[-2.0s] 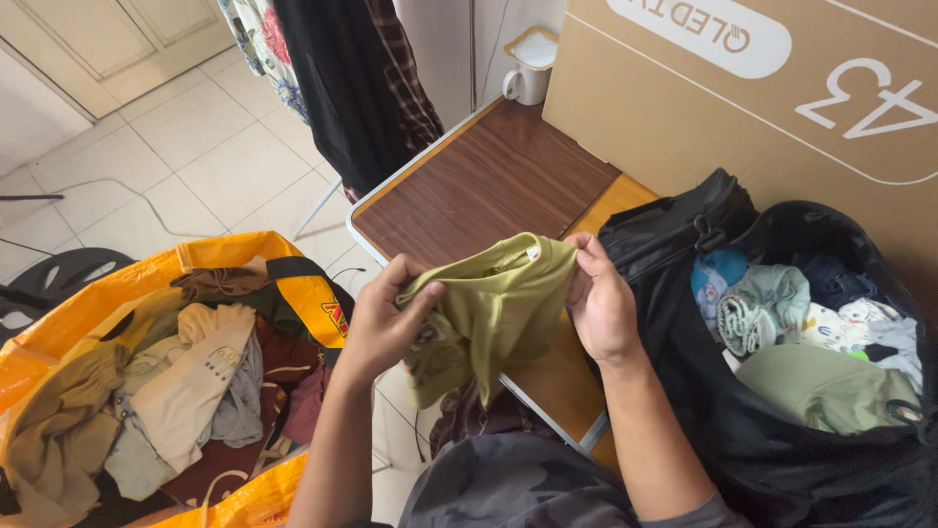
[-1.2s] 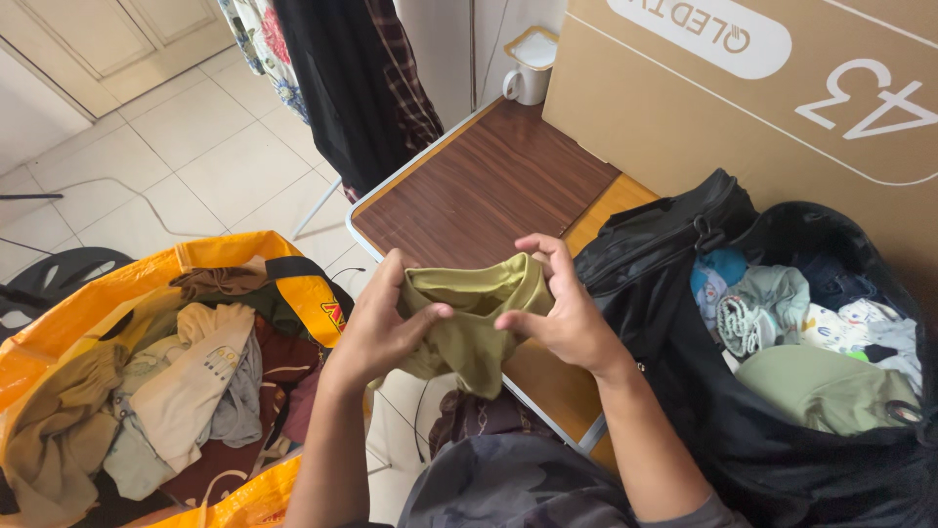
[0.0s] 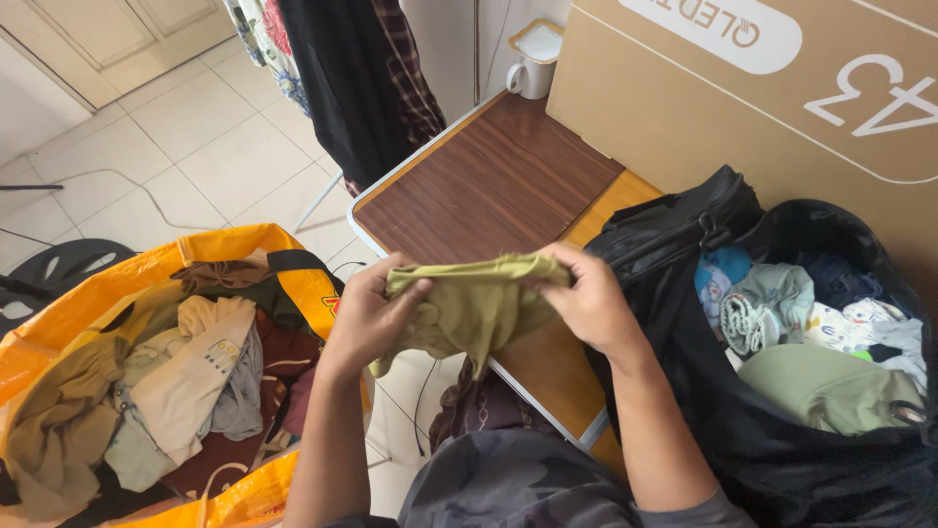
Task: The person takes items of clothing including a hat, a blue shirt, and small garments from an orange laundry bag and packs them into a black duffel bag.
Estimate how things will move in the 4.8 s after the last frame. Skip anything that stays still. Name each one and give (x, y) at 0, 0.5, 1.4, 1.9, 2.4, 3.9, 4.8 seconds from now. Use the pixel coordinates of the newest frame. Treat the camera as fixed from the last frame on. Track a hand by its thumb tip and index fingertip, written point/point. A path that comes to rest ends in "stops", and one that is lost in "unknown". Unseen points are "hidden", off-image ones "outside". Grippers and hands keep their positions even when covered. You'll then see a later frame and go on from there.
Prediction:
olive green baby hat with cartoon face: (469, 305) (472, 308) (482, 241) (477, 285) (463, 282) (507, 289) (489, 289)
left hand: (425, 282)/(422, 278) (421, 256)/(424, 267) (474, 288)/(467, 232) (447, 269)/(440, 246) (434, 265)/(430, 251) (477, 293)/(494, 278) (451, 274)/(469, 279)
right hand: (528, 281)/(519, 266) (533, 245)/(525, 252) (472, 278)/(490, 227) (518, 252)/(495, 227) (491, 268)/(490, 231) (514, 260)/(501, 235) (540, 223)/(524, 247)

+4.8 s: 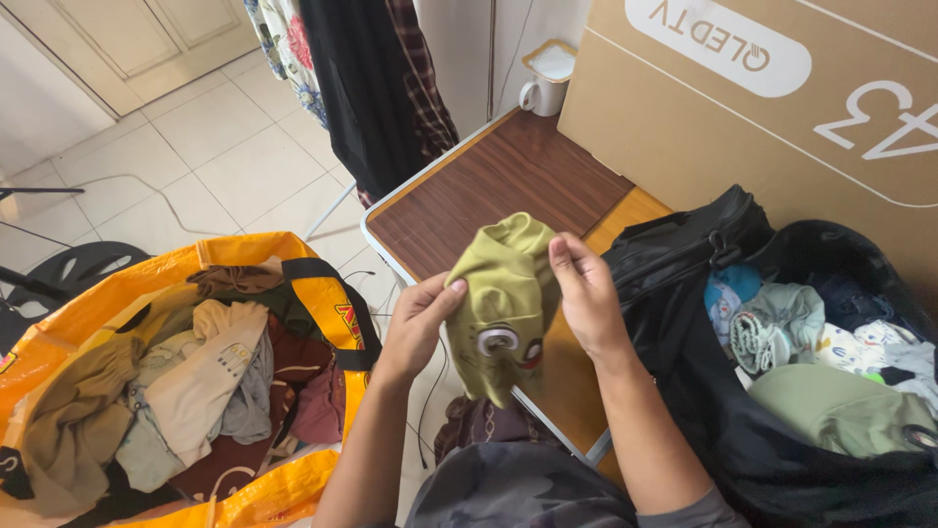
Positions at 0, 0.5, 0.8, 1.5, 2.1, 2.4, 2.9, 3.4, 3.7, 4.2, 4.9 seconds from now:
olive green baby hat with cartoon face: (501, 301) (469, 287) (485, 306) (499, 326) (508, 288) (485, 318) (452, 301) (444, 303) (489, 321) (483, 323) (493, 306)
left hand: (464, 285)/(481, 291) (446, 282)/(455, 269) (440, 278)/(459, 268) (461, 312)/(465, 282) (484, 305)/(486, 301) (470, 291)/(479, 283) (407, 252)/(413, 249) (364, 254)/(343, 235) (420, 319)/(435, 277) (446, 331)/(450, 283) (480, 352)/(479, 264)
right hand: (553, 237)/(536, 261) (505, 281)/(509, 276) (522, 283)/(528, 274) (529, 298)/(552, 246) (536, 285)/(555, 242) (531, 282)/(522, 242) (477, 347)/(465, 325) (495, 333)/(510, 250) (512, 316)/(524, 235) (515, 327)/(506, 259) (519, 310)/(519, 247)

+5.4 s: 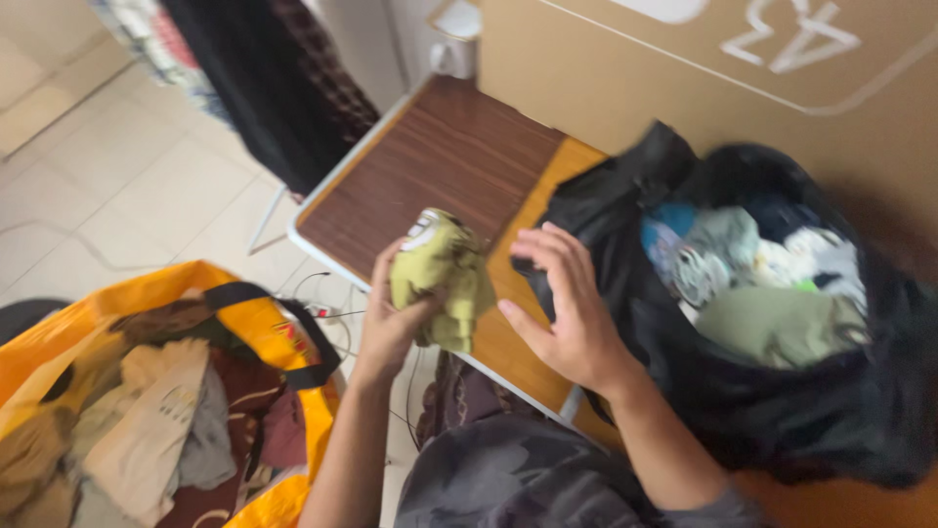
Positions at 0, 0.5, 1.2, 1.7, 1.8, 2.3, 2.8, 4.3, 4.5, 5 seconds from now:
olive green baby hat with cartoon face: (441, 276) (702, 205) (729, 247) (709, 312) (708, 306) (774, 232) hidden (702, 240) stops
left hand: (441, 305)/(418, 241) (668, 227)/(712, 148) (737, 278)/(724, 258) (706, 303)/(700, 289) (698, 308)/(713, 292) (753, 236)/(775, 206) (714, 296)/(722, 267) (479, 281)/(496, 248) (352, 316)/(353, 291) (235, 426)/(200, 406)
right hand: (508, 306)/(520, 252) (779, 312)/(779, 293) (765, 322)/(777, 330) (788, 315)/(805, 306) (785, 307)/(785, 280) (757, 310)/(778, 308) (783, 317)/(792, 320) (493, 312)/(498, 305) (381, 317)/(388, 311) (261, 442)/(241, 432)

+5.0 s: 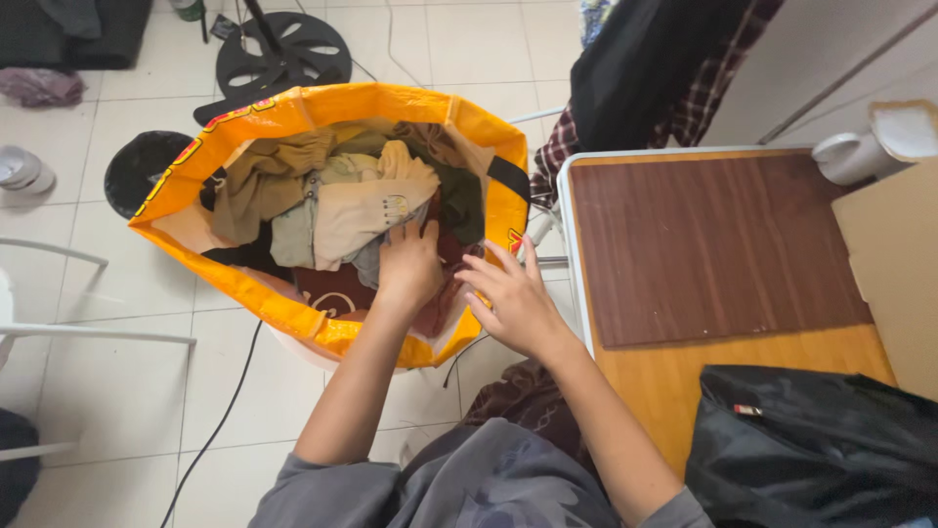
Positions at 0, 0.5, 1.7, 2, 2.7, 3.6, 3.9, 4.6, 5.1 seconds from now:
pink baby cap with bear patch: (444, 301) (460, 270) (583, 245) (641, 299) (639, 320) (644, 317) (652, 303) (611, 287) (624, 342)
left hand: (435, 254)/(432, 219) (452, 281)/(446, 259) (577, 303)/(575, 269) (612, 300)/(619, 281) (585, 304)/(608, 301) (603, 293)/(612, 291) (585, 265)/(602, 256) (567, 245)/(574, 249) (599, 284)/(607, 283)
right hand: (467, 298)/(461, 276) (485, 298)/(483, 292) (581, 286)/(593, 262) (653, 313)/(639, 314) (665, 331)/(647, 316) (687, 340)/(666, 309) (712, 346)/(704, 313) (668, 339)/(686, 319) (687, 352)/(673, 345)

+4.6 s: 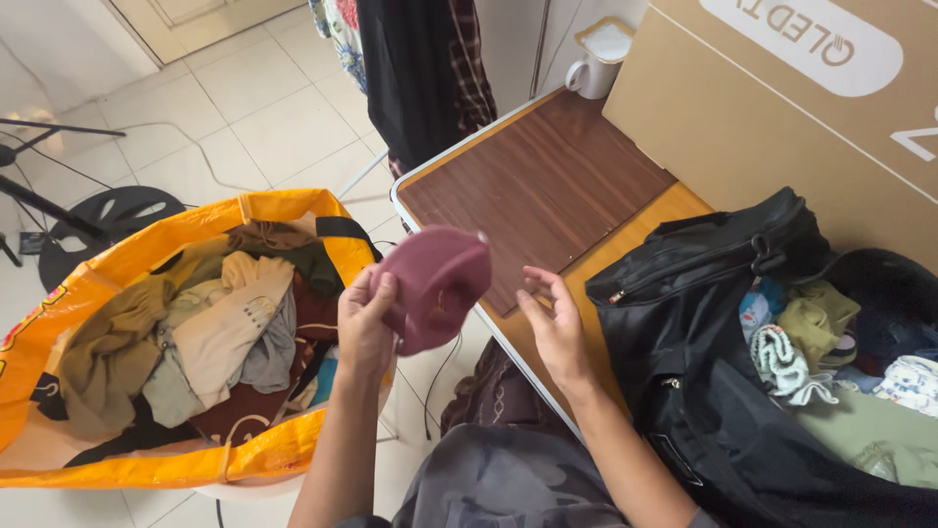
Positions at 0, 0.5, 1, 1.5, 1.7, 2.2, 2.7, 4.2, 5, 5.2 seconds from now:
pink baby cap with bear patch: (435, 286) (477, 321) (474, 327) (470, 337) (475, 328) (484, 326) (484, 330) (491, 307) (489, 330) (500, 308)
left hand: (386, 275)/(395, 275) (427, 289)/(437, 284) (426, 287)/(439, 280) (431, 289)/(445, 283) (434, 293)/(445, 282) (442, 297)/(440, 292) (453, 305)/(449, 305) (460, 324)/(469, 309) (462, 302)/(446, 278) (493, 321)/(466, 265)
right hand: (520, 297)/(525, 273) (532, 297)/(524, 299) (520, 304)/(513, 298) (516, 310)/(507, 307) (526, 302)/(511, 297) (530, 297)/(528, 295) (516, 308)/(523, 306) (528, 316)/(523, 311) (516, 309)/(509, 302) (527, 303)/(514, 290)

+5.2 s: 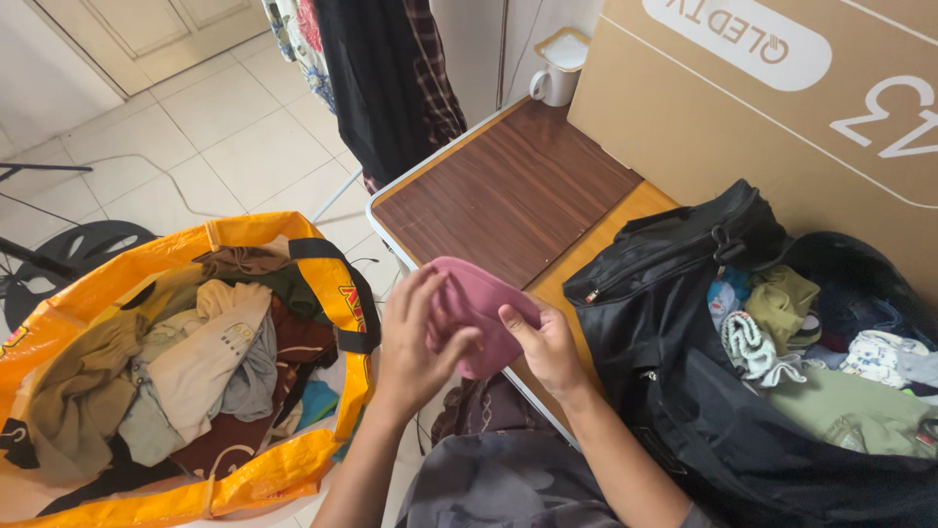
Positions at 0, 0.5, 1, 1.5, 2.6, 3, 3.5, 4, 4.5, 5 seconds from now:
pink baby cap with bear patch: (476, 315) (464, 336) (467, 345) (492, 331) (496, 315) (476, 316) (502, 303) (505, 296) (502, 286) (500, 285)
left hand: (469, 329)/(439, 276) (462, 328)/(455, 298) (458, 327)/(454, 304) (469, 326)/(460, 305) (441, 310)/(449, 306) (439, 306)/(448, 315) (468, 330)/(479, 317) (439, 300)/(466, 296) (454, 313)/(461, 286) (428, 304)/(437, 272)
right hand: (503, 309)/(490, 297) (494, 321)/(499, 284) (472, 336)/(470, 327) (494, 315)/(502, 298) (513, 304)/(513, 276) (504, 321)/(487, 299) (537, 293)/(521, 273) (557, 284)/(527, 270) (561, 286)/(545, 260) (524, 302)/(535, 270)

